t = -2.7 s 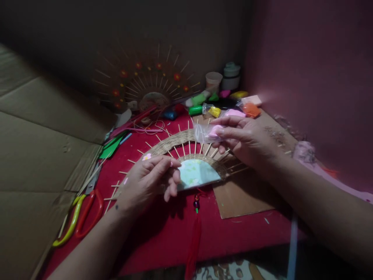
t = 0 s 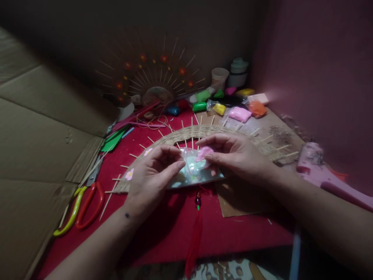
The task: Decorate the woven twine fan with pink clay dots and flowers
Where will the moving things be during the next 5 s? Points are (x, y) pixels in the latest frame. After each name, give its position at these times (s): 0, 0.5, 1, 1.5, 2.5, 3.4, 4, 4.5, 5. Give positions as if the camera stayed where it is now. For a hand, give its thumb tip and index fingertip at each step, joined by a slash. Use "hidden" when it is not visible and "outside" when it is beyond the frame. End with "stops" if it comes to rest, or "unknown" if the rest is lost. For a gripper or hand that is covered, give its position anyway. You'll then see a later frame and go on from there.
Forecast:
small clear bag of pink clay: (196, 158) (196, 159) (196, 160) (196, 166) (199, 158) (202, 152) stops
left hand: (186, 162)/(180, 156) (190, 166)/(180, 160) (187, 165)/(192, 160) (191, 167)/(195, 164) (174, 163)/(170, 166) (171, 159)/(169, 150) (170, 161)/(174, 156) (169, 155)/(172, 157) (179, 166)/(181, 168)
right hand: (203, 155)/(198, 147) (201, 157)/(197, 150) (201, 156)/(196, 151) (199, 162)/(194, 155) (201, 154)/(199, 149) (204, 149)/(204, 143) stops

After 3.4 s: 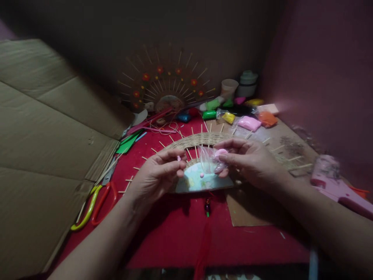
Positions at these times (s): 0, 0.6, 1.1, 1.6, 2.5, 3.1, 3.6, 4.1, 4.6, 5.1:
small clear bag of pink clay: (214, 158) (214, 158) (214, 158) (215, 157) (215, 157) (215, 157) (215, 157) (215, 158) (208, 165) (207, 169)
small pink clay ball: (179, 159) (180, 163) (178, 161) (184, 166) (193, 172) hidden hidden hidden (191, 179) (191, 179)
left hand: (184, 163)/(183, 154) (185, 165)/(188, 161) (183, 159)/(185, 162) (191, 170)/(193, 172) (191, 179)/(194, 173) (191, 172)/(193, 173) (191, 176)/(190, 176) (192, 180)/(191, 175) (193, 171)/(193, 168) (193, 171)/(195, 171)
right hand: (216, 156)/(215, 149) (216, 156)/(216, 148) (218, 156)/(216, 148) (218, 156)/(217, 148) (218, 155)/(217, 147) (218, 155)/(217, 147) (218, 156)/(216, 148) (218, 156)/(217, 148) (212, 162)/(211, 155) (210, 166)/(208, 157)

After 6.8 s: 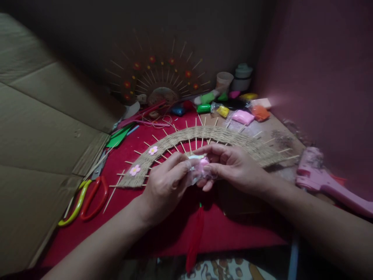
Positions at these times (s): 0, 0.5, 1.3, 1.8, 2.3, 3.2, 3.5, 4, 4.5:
small clear bag of pink clay: (200, 168) (199, 169) (197, 160) (204, 151) (203, 151) (198, 159) (198, 160) (198, 164) (198, 164)
small pink clay ball: hidden hidden (170, 157) (167, 153) (163, 153) hidden hidden hidden hidden
left hand: (195, 170)/(199, 163) (192, 171)/(194, 171) (171, 155)/(171, 159) (172, 154)/(168, 158) (166, 146)/(165, 154) (181, 161)/(185, 159) (186, 163)/(186, 165) (189, 164)/(193, 168) (192, 164)/(199, 163)
right hand: (202, 168)/(195, 156) (200, 166)/(192, 156) (204, 156)/(202, 150) (208, 149)/(207, 142) (208, 149)/(207, 143) (204, 156)/(202, 148) (202, 160)/(200, 149) (202, 161)/(199, 153) (200, 163)/(198, 153)

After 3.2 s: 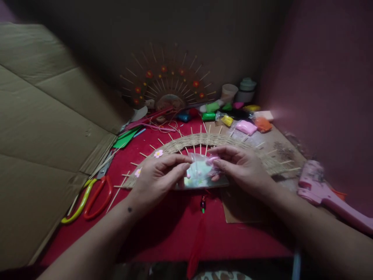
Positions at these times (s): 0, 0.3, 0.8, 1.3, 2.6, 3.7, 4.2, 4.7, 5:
small clear bag of pink clay: (205, 165) (204, 166) (204, 170) (204, 170) (206, 163) (213, 156) (230, 134) (230, 135) (227, 136)
left hand: (188, 166)/(192, 164) (193, 168)/(193, 170) (196, 169)/(199, 174) (198, 169)/(205, 168) (178, 156)/(177, 156) (175, 154)/(175, 162) (195, 165)/(191, 168) (216, 172)/(214, 172) (213, 172)/(213, 172)
right hand: (210, 162)/(208, 155) (209, 166)/(206, 155) (208, 167)/(205, 159) (207, 169)/(204, 160) (211, 161)/(213, 156) (218, 156)/(219, 149) (234, 140)/(238, 132) (235, 139)/(237, 131) (234, 141)/(234, 132)

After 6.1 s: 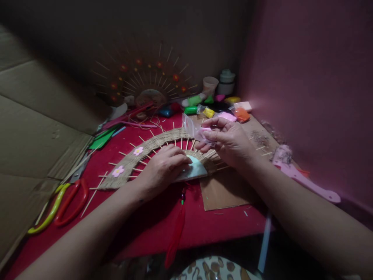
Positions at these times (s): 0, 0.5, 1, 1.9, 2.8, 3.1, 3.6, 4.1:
small clear bag of pink clay: (196, 129) (194, 137) (188, 142) (186, 153) (187, 153) (184, 154) (184, 155) (185, 160)
left hand: (189, 164)/(191, 166) (165, 140)/(165, 136) (176, 147)/(177, 142) (181, 154)/(177, 161) (182, 155)/(181, 154) (176, 155)/(181, 151) (174, 153)/(184, 149) (184, 157)/(187, 154)
right hand: (202, 133)/(205, 126) (198, 135)/(202, 129) (192, 144)/(193, 135) (192, 141)/(191, 142) (190, 144)/(193, 143) (188, 150)/(190, 146) (185, 150)/(192, 155) (186, 151)/(193, 159)

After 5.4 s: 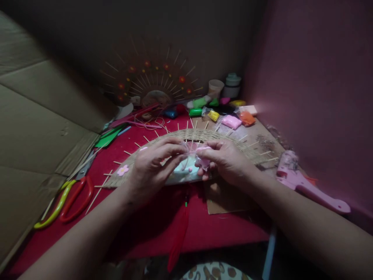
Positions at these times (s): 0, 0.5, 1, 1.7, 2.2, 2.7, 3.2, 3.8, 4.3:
small clear bag of pink clay: (197, 154) (198, 156) (207, 146) (221, 172) (209, 179) (210, 178) (215, 169) stops
small pinch of pink clay: hidden hidden (171, 140) (182, 149) (188, 157) (180, 148) (173, 140) hidden hidden
left hand: (185, 158)/(188, 156) (185, 157)/(189, 157) (175, 140)/(176, 140) (183, 151)/(184, 148) (193, 160)/(191, 154) (191, 162)/(197, 160) (172, 138)/(174, 137) (175, 141)/(177, 136) (165, 135)/(165, 139)
right hand: (194, 153)/(197, 157) (190, 155)/(195, 161) (201, 140)/(204, 143) (203, 140)/(206, 162) (188, 159)/(190, 162) (190, 159)/(196, 165) (196, 147)/(199, 152) (195, 148)/(202, 151) (197, 148)/(205, 151)

